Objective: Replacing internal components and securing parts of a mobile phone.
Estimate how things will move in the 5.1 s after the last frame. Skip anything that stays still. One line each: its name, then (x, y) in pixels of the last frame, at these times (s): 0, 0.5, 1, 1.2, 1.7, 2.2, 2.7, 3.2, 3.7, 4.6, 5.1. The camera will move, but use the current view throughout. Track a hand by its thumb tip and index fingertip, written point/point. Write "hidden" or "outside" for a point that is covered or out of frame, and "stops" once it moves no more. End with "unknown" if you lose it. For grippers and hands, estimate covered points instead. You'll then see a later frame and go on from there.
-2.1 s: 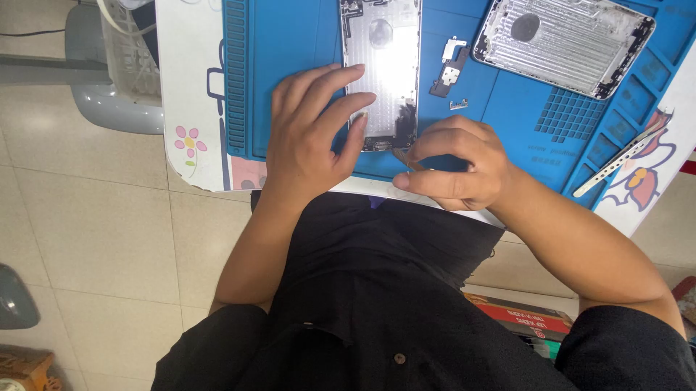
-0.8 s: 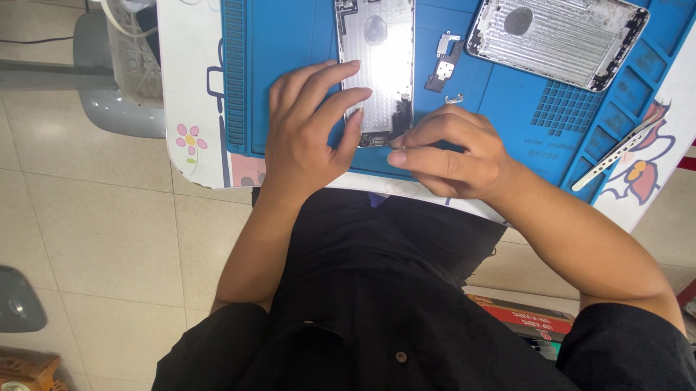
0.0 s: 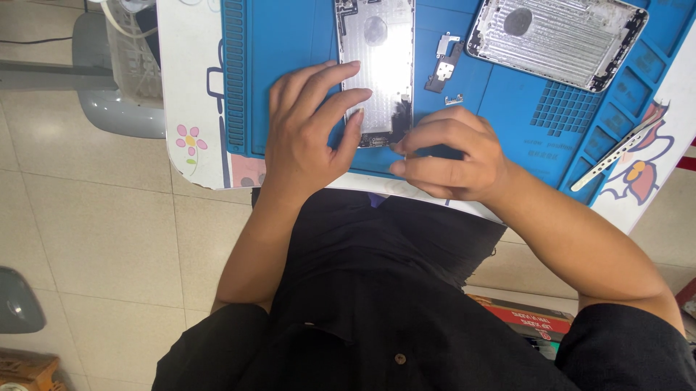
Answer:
brass precision screwdriver: (402, 154) (401, 147) (400, 144) (398, 143) (397, 139) (397, 140) (396, 139) (404, 134) (445, 109) (503, 62) (501, 62)
left hand: (358, 113)/(365, 94) (358, 114)/(364, 95) (358, 114)/(364, 95) (356, 113)/(364, 95) (358, 113)/(365, 95) (358, 111)/(364, 92) (358, 111)/(365, 92) (356, 110)/(365, 92) (357, 112)/(363, 93) (398, 146)/(410, 126) (442, 160)/(449, 124)
right hand: (392, 170)/(395, 167) (393, 160)/(395, 159) (388, 163)/(395, 155) (397, 160)/(393, 154) (398, 157)/(394, 148) (392, 152)/(391, 146) (397, 156)/(393, 148) (400, 142)/(408, 117) (422, 119)/(466, 63) (481, 69)/(526, 17) (483, 67)/(522, 21)

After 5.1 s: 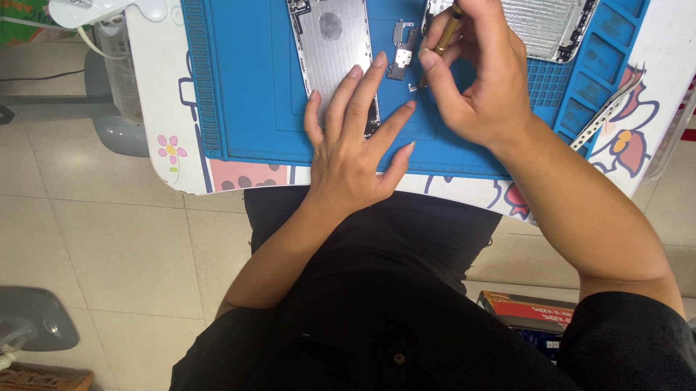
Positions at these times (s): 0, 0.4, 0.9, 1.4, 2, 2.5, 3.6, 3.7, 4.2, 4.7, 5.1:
brass precision screwdriver: (444, 41) (444, 42) (469, 34) (467, 34) (453, 42) (375, 121) (362, 136) (356, 138) (345, 142) (340, 147) (345, 152)
left hand: (412, 147)/(412, 110) (414, 150)/(417, 107) (413, 150)/(416, 99) (410, 147)/(408, 91) (315, 111)/(312, 59) (301, 119)/(304, 69) (315, 112)/(319, 68) stops
right hand: (432, 50)/outside (431, 49)/outside (451, 33)/outside (451, 36)/outside (430, 53)/outside (375, 129)/(396, 103) (363, 140)/(359, 126) (359, 141)/(360, 128) (355, 153)/(338, 142) (347, 149)/(329, 148) (349, 153)/(332, 155)

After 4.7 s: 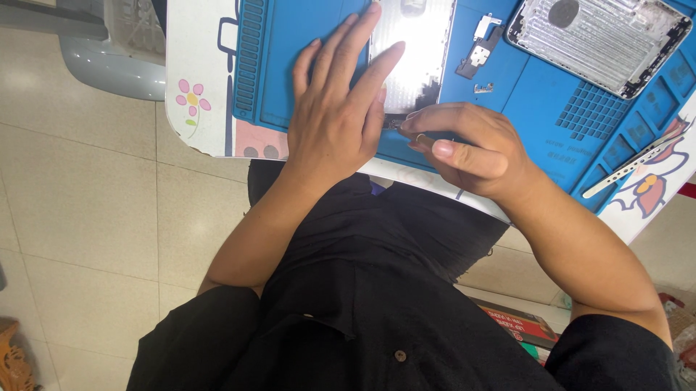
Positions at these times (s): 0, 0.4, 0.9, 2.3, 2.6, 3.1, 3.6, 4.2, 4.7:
right hand: (410, 140)/(429, 142) (410, 144)/(425, 149) (415, 143)/(431, 150) (399, 157)/(419, 154) (404, 142)/(423, 146) (399, 154)/(423, 150) (408, 134)/(432, 134) (401, 148)/(420, 148) (404, 141)/(416, 144)

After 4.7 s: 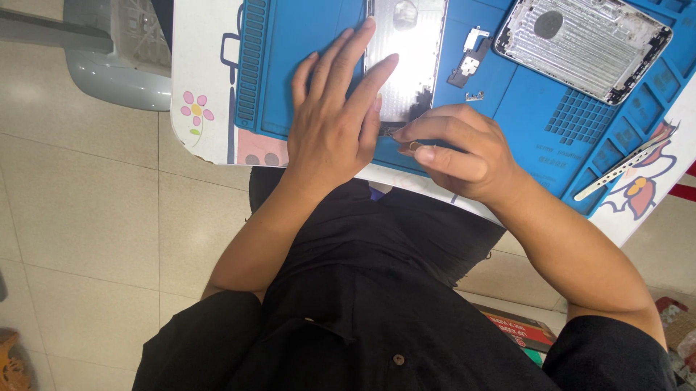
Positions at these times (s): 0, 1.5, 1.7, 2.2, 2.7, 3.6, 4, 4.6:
brass precision screwdriver: (410, 144) (414, 143) (413, 139) (419, 135) (451, 116) (566, 61) (549, 58) (545, 58)
left hand: (371, 102)/(391, 57) (372, 102)/(391, 59) (372, 104)/(392, 59) (372, 103)/(392, 60) (374, 104)/(391, 62) (386, 101)/(395, 52) (389, 95)/(397, 51) (395, 108)/(402, 67)
right hand: (402, 147)/(413, 150) (401, 142)/(422, 142) (409, 144)/(428, 137) (411, 146)/(434, 125) (433, 124)/(482, 96) (561, 57)/(583, 41) (537, 61)/(553, 48) (536, 59)/(548, 50)

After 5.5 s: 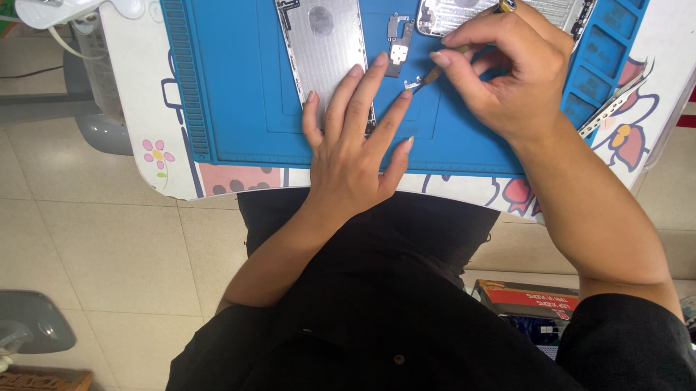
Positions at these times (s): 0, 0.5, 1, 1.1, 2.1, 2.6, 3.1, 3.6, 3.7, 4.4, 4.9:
brass precision screwdriver: (461, 50) (465, 49) (463, 49) (462, 50) (463, 52) (463, 52) (471, 46) (475, 43) (475, 43) (471, 46) (460, 51)
left hand: (407, 142)/(406, 97) (410, 139)/(413, 98) (407, 139)/(413, 98) (409, 139)/(413, 100) (409, 141)/(405, 96) (407, 140)/(414, 102) (408, 141)/(413, 102) (409, 141)/(414, 101) (408, 139)/(409, 93) (372, 145)/(366, 97) (289, 132)/(309, 102)
right hand: (442, 48)/(457, 42) (443, 45)/(461, 40) (450, 39)/(467, 34) (452, 37)/(469, 34) (438, 52)/(459, 45) (437, 54)/(459, 44) (461, 48)/(475, 31) (466, 36)/(478, 30) (465, 32)/(479, 29) (494, 26)/(480, 26) (480, 31)/(473, 27)

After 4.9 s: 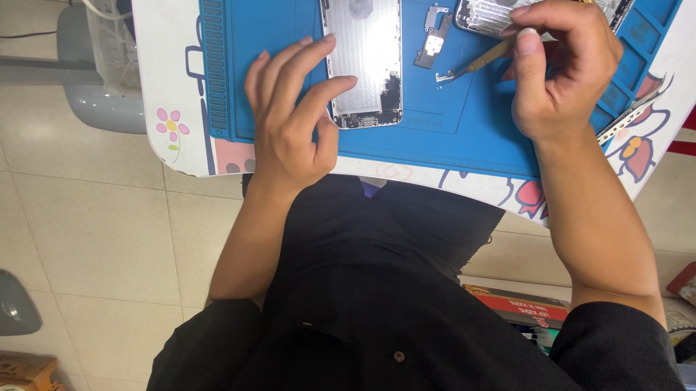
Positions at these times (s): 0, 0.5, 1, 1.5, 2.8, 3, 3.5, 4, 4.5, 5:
brass precision screwdriver: (509, 46) (514, 52) (461, 88) (418, 113) (415, 113) (415, 116) (384, 141) (384, 145) (386, 132) (387, 129)
left hand: (322, 113)/(347, 84) (323, 113)/(350, 84) (322, 113)/(345, 83) (325, 100)/(348, 75) (329, 99)/(351, 71) (331, 99)/(352, 73) stops
right hand: (533, 28)/(526, 23) (508, 43)/(524, 33) (455, 95)/(517, 54) (417, 114)/(429, 86) (407, 112)/(411, 87) (406, 116)/(404, 93) (384, 145)/(363, 155) (366, 157)/(364, 163) (372, 145)/(376, 140) (379, 140)/(379, 137)

